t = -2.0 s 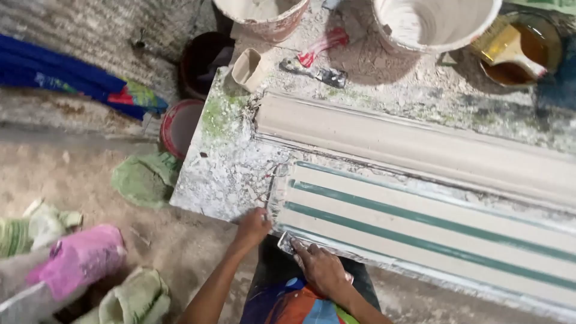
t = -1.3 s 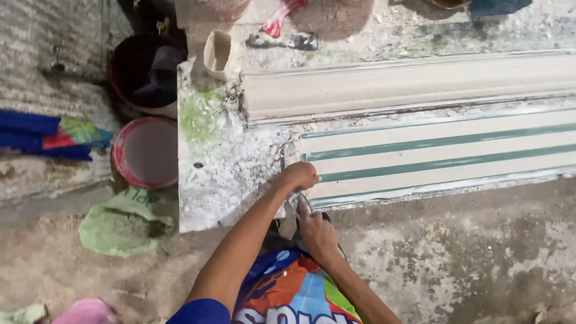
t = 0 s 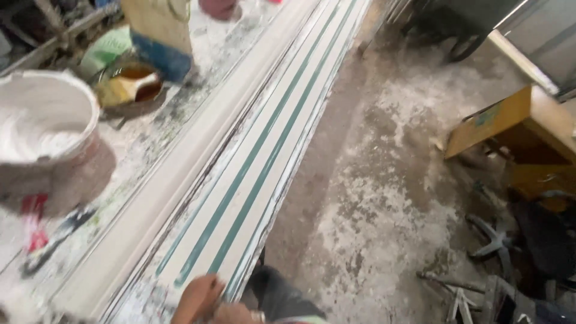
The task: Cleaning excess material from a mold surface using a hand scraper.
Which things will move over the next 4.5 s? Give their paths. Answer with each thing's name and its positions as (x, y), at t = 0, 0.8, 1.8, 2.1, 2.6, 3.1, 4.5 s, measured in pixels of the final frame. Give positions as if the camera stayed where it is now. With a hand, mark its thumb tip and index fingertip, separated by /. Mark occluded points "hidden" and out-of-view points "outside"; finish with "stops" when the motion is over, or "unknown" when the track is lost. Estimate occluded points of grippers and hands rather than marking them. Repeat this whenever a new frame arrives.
metal hand scraper: hidden (221, 318) (209, 295) (211, 295) (213, 305) (194, 301) (188, 286)
left hand: (223, 282)/(215, 291) (219, 277)/(218, 285) (187, 293)/(177, 301) (190, 305)/(196, 316) (198, 271)/(197, 282) (204, 275)/(200, 284) (170, 259)/(169, 265)

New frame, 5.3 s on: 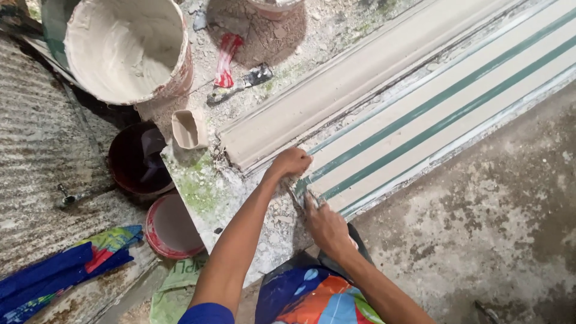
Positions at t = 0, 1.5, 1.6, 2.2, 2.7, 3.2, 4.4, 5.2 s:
metal hand scraper: (312, 198) (299, 185) (300, 192) (295, 185) (299, 194) (292, 211) (288, 243) (279, 248)
left hand: (311, 163)/(304, 171) (309, 162)/(306, 166) (309, 163)/(304, 167) (303, 165)/(300, 170) (294, 173)/(292, 175) (290, 176)/(284, 183) (245, 194)/(250, 188) (223, 207)/(227, 198)
right hand: (311, 214)/(305, 194) (296, 200)/(296, 185) (299, 208)/(298, 191) (296, 200)/(293, 188) (300, 211)/(296, 194) (290, 214)/(290, 209) (296, 249)/(279, 232) (295, 254)/(270, 237)

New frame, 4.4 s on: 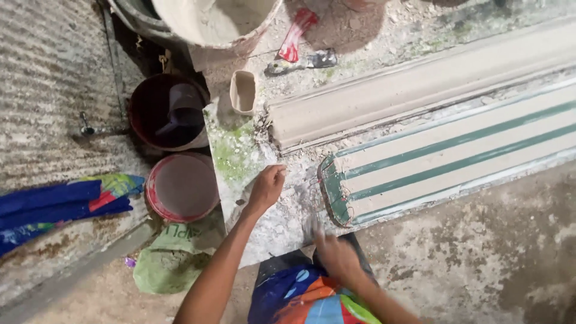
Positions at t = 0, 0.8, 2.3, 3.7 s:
metal hand scraper: (314, 229) (303, 232) (291, 227) (375, 218)
left hand: (282, 169)/(286, 165) (256, 176)/(259, 169) (227, 182)/(228, 171) (421, 191)/(420, 169)
right hand: (320, 236)/(308, 216) (316, 241)/(296, 218) (296, 239)/(281, 219) (395, 204)/(398, 201)

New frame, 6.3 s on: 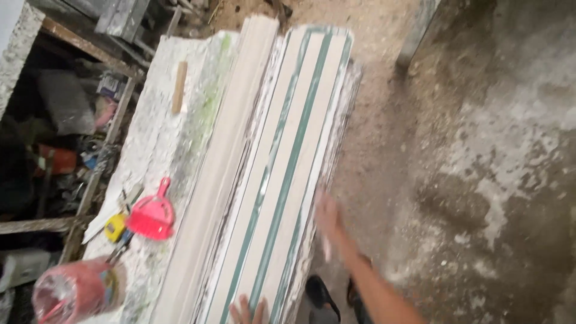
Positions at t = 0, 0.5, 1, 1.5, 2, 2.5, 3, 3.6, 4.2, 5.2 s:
metal hand scraper: (323, 221) (349, 133) (368, 43) (362, 37) (318, 16) (314, 19) (304, 20) (316, 20) (291, 10) (371, 26)
right hand: (321, 193)/(323, 195) (346, 111)/(342, 118) (369, 32)/(365, 37) (365, 38)/(355, 30) (332, 19)/(325, 21) (321, 25)/(313, 25) (317, 26)/(318, 27) (320, 22)/(313, 23) (293, 10)/(290, 16) (365, 21)/(361, 18)

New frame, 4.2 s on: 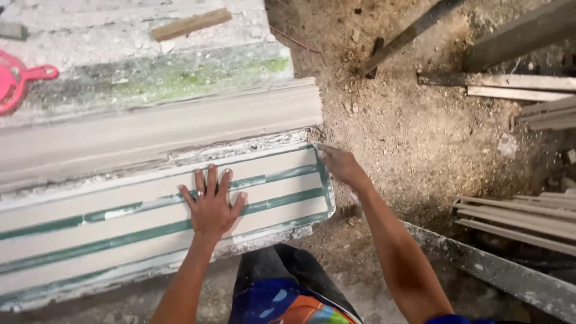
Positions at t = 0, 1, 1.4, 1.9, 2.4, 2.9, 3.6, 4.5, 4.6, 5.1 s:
metal hand scraper: (323, 151) (335, 242) (327, 235) (333, 203) (327, 183) (324, 148) (308, 153) (215, 170) (240, 170) (181, 185)
left hand: (243, 194)/(230, 173) (244, 196)/(231, 176) (242, 196)/(231, 175) (244, 194)/(231, 172) (239, 192)/(227, 171) (173, 192)/(138, 192) (169, 196)/(139, 196) (162, 202)/(135, 201) (161, 201)/(132, 201) (87, 229)/(56, 235)
right hand: (322, 157)/(319, 149) (337, 235)/(343, 221) (325, 231)/(328, 223) (329, 218)/(332, 207) (324, 189)/(324, 179) (321, 155)/(321, 146) (300, 162)/(295, 150) (215, 178)/(211, 166) (234, 180)/(233, 166) (177, 193)/(171, 179)

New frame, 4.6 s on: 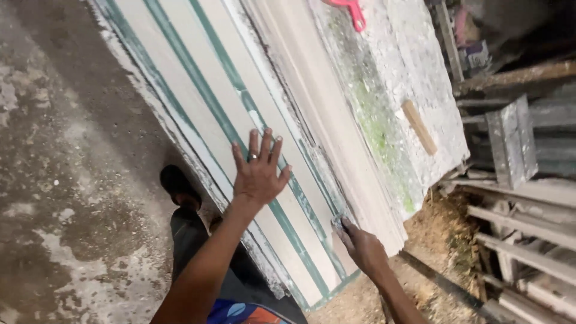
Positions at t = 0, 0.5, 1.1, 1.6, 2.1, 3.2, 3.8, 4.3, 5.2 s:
metal hand scraper: (342, 226) (312, 178) (284, 130) (254, 70) outside outside outside outside outside
left hand: (290, 164)/(282, 136) (242, 101)/(227, 74) (209, 34)/(182, 5) (210, 37)/(186, 9) (200, 26)/outside outside outside outside outside
right hand: (334, 226)/(337, 213) (305, 178)/(309, 162) (272, 128)/(285, 125) (238, 62)/(257, 61) outside outside outside outside outside

